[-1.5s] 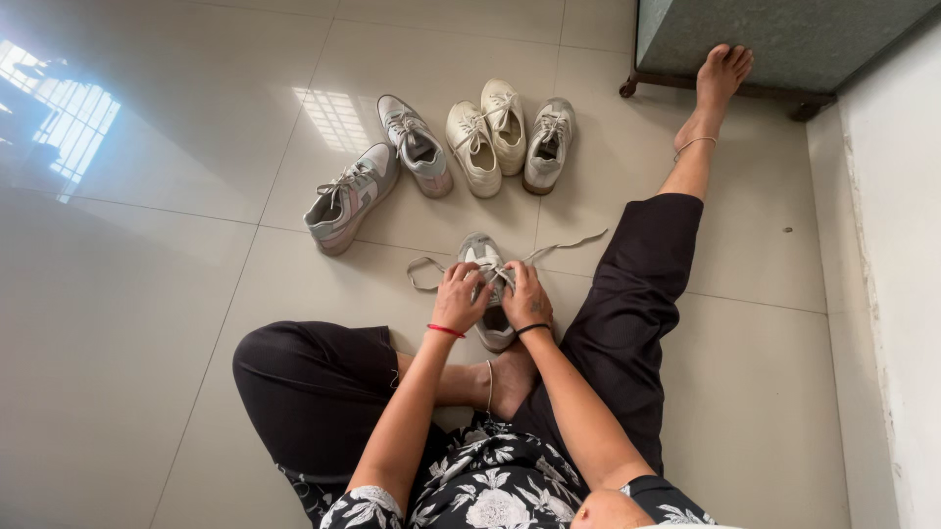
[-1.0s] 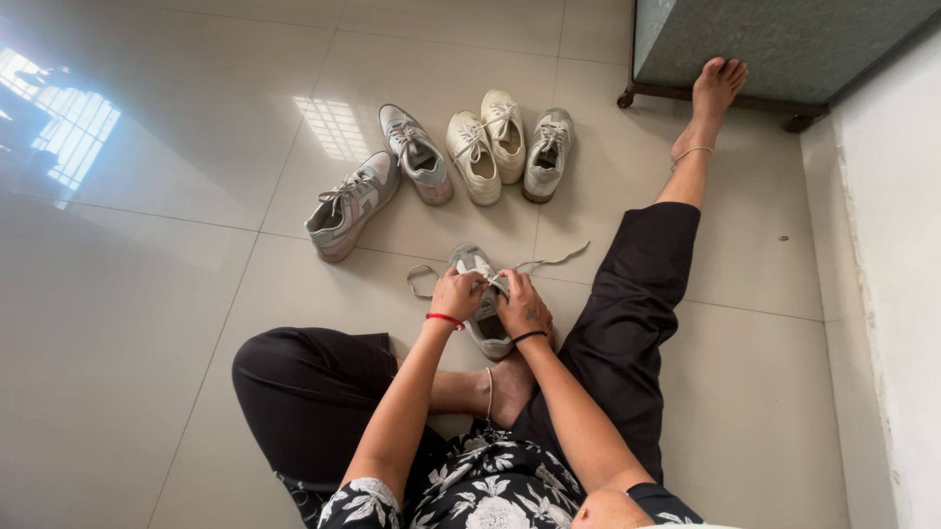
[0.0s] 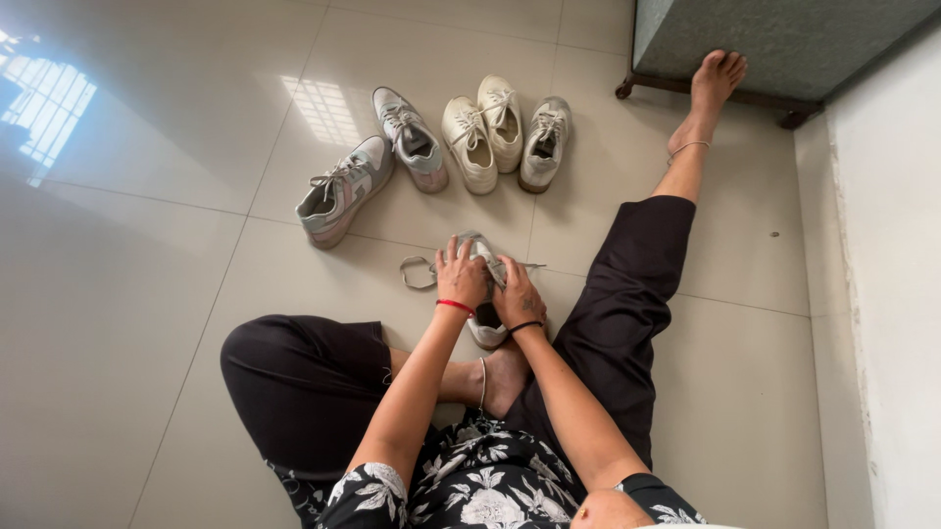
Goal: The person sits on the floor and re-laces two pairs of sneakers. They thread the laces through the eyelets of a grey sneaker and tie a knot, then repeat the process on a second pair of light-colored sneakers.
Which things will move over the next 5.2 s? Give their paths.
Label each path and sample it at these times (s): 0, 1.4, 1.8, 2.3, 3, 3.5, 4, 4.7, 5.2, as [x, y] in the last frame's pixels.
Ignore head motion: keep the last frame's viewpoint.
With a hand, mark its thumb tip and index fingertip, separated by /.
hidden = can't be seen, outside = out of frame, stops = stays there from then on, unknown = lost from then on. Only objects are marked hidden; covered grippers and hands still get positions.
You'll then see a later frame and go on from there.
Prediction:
grey and white sneaker: [484, 292] [471, 301] [464, 300] [466, 304] [467, 307] [467, 303] stops
off-white shoelace: [434, 272] [426, 278] [435, 278] [431, 278] [437, 279] [467, 273] [467, 269] [464, 269] [459, 272]
left hand: [484, 274]/[483, 263] [475, 297]/[462, 267] [461, 284]/[448, 263] [468, 288]/[457, 267] [465, 288]/[455, 268] [466, 289]/[455, 269] [461, 287]/[447, 267] [459, 289]/[457, 267] [470, 307]/[469, 289]
right hand: [497, 284]/[499, 257] [476, 274]/[478, 268] [499, 265]/[499, 262] [473, 279]/[474, 273] [471, 277]/[477, 273] [519, 253]/[518, 237] [505, 256]/[503, 254] [474, 305]/[476, 272] [479, 294]/[478, 271]

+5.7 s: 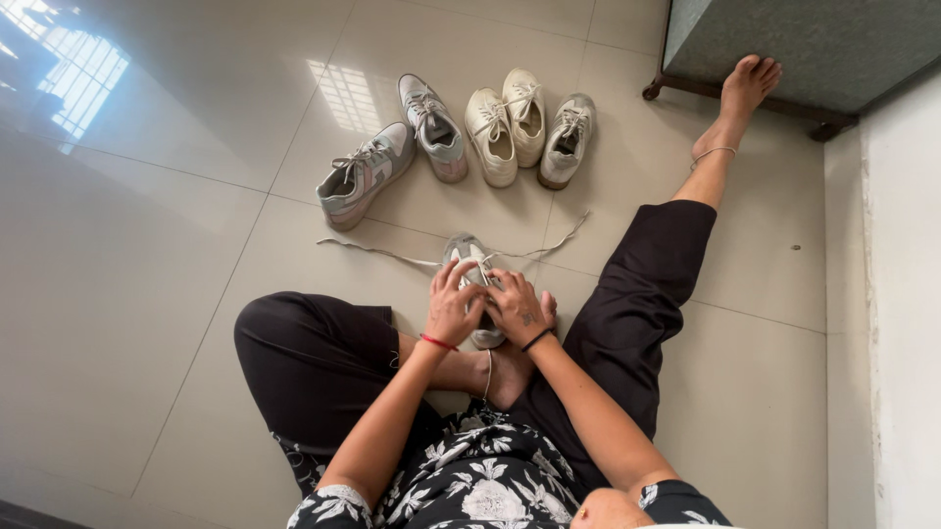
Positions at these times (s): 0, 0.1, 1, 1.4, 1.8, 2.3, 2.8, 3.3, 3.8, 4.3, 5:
grey and white sneaker: [478, 291] [481, 291] [482, 294] [474, 291] [474, 291] [474, 291] [477, 300] [483, 308] [487, 309] [471, 309] [459, 289]
off-white shoelace: [475, 260] [478, 259] [495, 369] [512, 361] [480, 330] [471, 299] [459, 316] [459, 345] [519, 299] [522, 228] [424, 275]
left hand: [478, 294]/[480, 290] [466, 269]/[470, 263] [471, 239]/[469, 231] [478, 259]/[490, 245] [509, 315]/[501, 320] [495, 313]/[496, 311] [459, 253]/[464, 243] [465, 255]/[471, 248] [464, 256]/[471, 255] [424, 251]/[420, 249] [421, 238]/[419, 235]
right hand: [485, 303]/[484, 289] [481, 305]/[486, 294] [539, 441]/[534, 443] [539, 440]/[548, 425] [548, 281]/[529, 288] [491, 312]/[484, 304] [502, 334]/[497, 331] [511, 371]/[495, 358] [568, 295]/[555, 306] [549, 239]/[541, 241] [480, 304]/[482, 288]

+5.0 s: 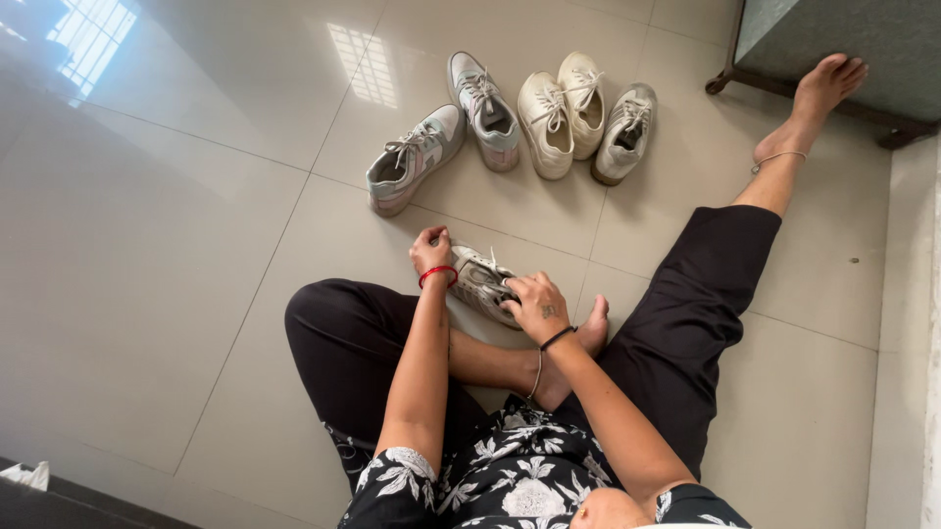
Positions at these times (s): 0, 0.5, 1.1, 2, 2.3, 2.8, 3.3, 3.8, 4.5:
grey and white sneaker: [484, 287] [481, 292] [472, 273] [414, 254] stops
off-white shoelace: [506, 288] [509, 280] [483, 249] stops
grey and white sneaker: [625, 134] [625, 134] [628, 130] [540, 273] [537, 274] stops
off-white shoelace: [632, 118] [632, 118] [635, 114] [554, 258] [548, 264] [558, 259] [549, 269] [556, 264] [559, 267]
left hand: [443, 231]/[441, 229] [498, 282]/[497, 260] [525, 307]/[516, 304] [534, 296]/[523, 286] [528, 297]/[528, 275] [531, 290]/[531, 273] [499, 262]/[492, 262] [525, 284]/[531, 274] [535, 298]/[524, 292]
right hand: [502, 302]/[505, 287] [507, 308]/[500, 300] [603, 182]/[620, 147] [558, 267]/[558, 260] [545, 259]/[550, 256] [560, 263]/[571, 247] [575, 268]/[575, 264] [542, 294]/[559, 276] [562, 282]/[573, 279]

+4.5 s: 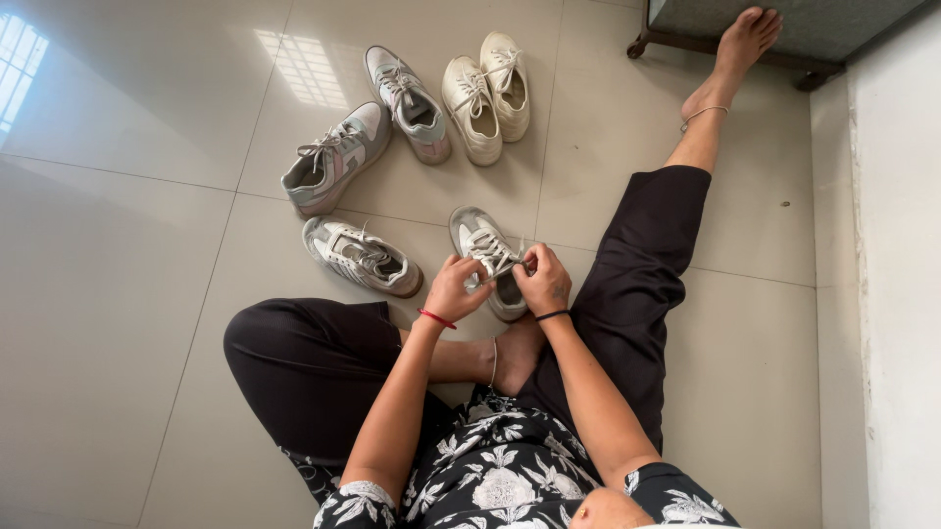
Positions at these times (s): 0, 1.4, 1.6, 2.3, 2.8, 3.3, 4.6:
left hand: [493, 284]/[481, 280] [490, 276]/[479, 232] [490, 272]/[483, 233] [488, 280]/[477, 240] [489, 279]/[480, 239] [490, 269]/[493, 247] [461, 247]/[462, 247]
right hand: [520, 264]/[530, 259] [503, 267]/[504, 249] [499, 264]/[500, 255] [509, 270]/[504, 252] [543, 243]/[547, 242] [523, 259]/[548, 227] [518, 269]/[529, 255]

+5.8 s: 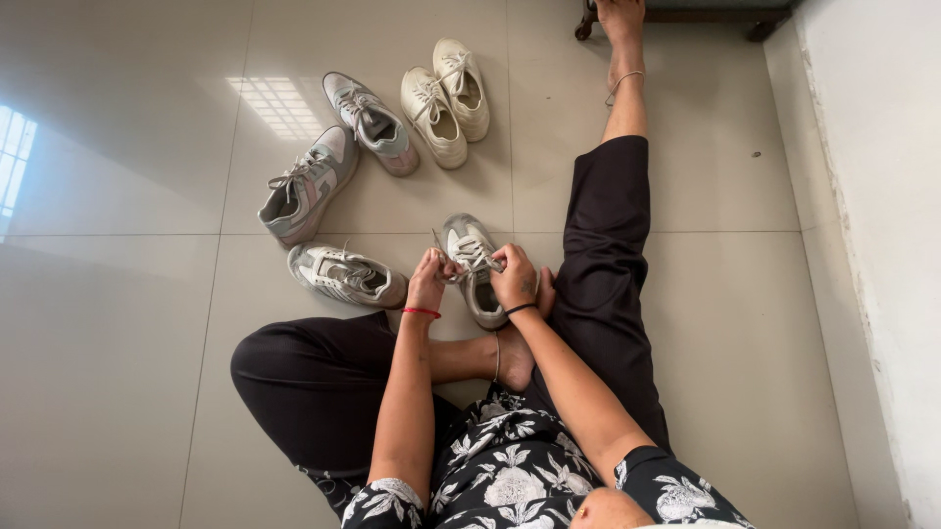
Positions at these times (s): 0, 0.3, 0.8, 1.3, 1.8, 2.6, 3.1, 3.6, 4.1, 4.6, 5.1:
left hand: [436, 253]/[441, 262] [424, 250]/[430, 258] [426, 250]/[431, 259] [415, 253]/[426, 263] [442, 239]/[436, 239] outside [514, 429]/[512, 424] [478, 301]/[455, 270] [461, 294]/[451, 271] [469, 291]/[456, 268] [468, 289]/[453, 265]
right hand: [494, 268]/[498, 259] [490, 270]/[494, 258] [492, 270]/[494, 262] [489, 271]/[492, 266] [491, 270]/[498, 260] [480, 270]/[494, 251] [482, 264]/[481, 255] [474, 280]/[472, 272] [501, 248]/[500, 245] [471, 276]/[472, 271] [519, 238]/[527, 234]

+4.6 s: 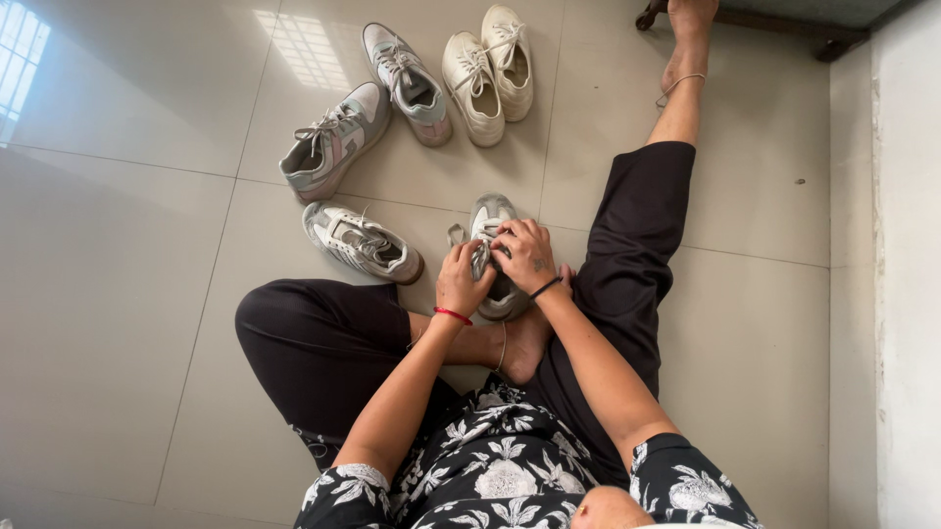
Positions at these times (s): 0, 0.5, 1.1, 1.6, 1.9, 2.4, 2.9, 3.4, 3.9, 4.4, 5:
off-white shoelace: [488, 240] [508, 235] [497, 234] [518, 224] [496, 222] [492, 226] [497, 234] [501, 232] [480, 245] [489, 238] [466, 252]
left hand: [490, 266]/[480, 241] [489, 264]/[477, 239] [489, 263]/[483, 227] [479, 260]/[474, 228] [485, 252]/[482, 228] [487, 255]/[485, 238] [500, 253]/[485, 256] [504, 244]/[498, 241] [449, 247]/[449, 232] [502, 242]/[500, 237] [449, 256]/[444, 250]
right hand: [494, 252]/[495, 247] [547, 221]/[556, 219] [501, 250]/[503, 246] [580, 207]/[584, 208] [540, 219]/[564, 187] [497, 255]/[501, 231] [522, 243]/[525, 232] [521, 245]/[522, 234] [521, 244]/[525, 233] [517, 245]/[520, 235] [511, 246]/[513, 237]

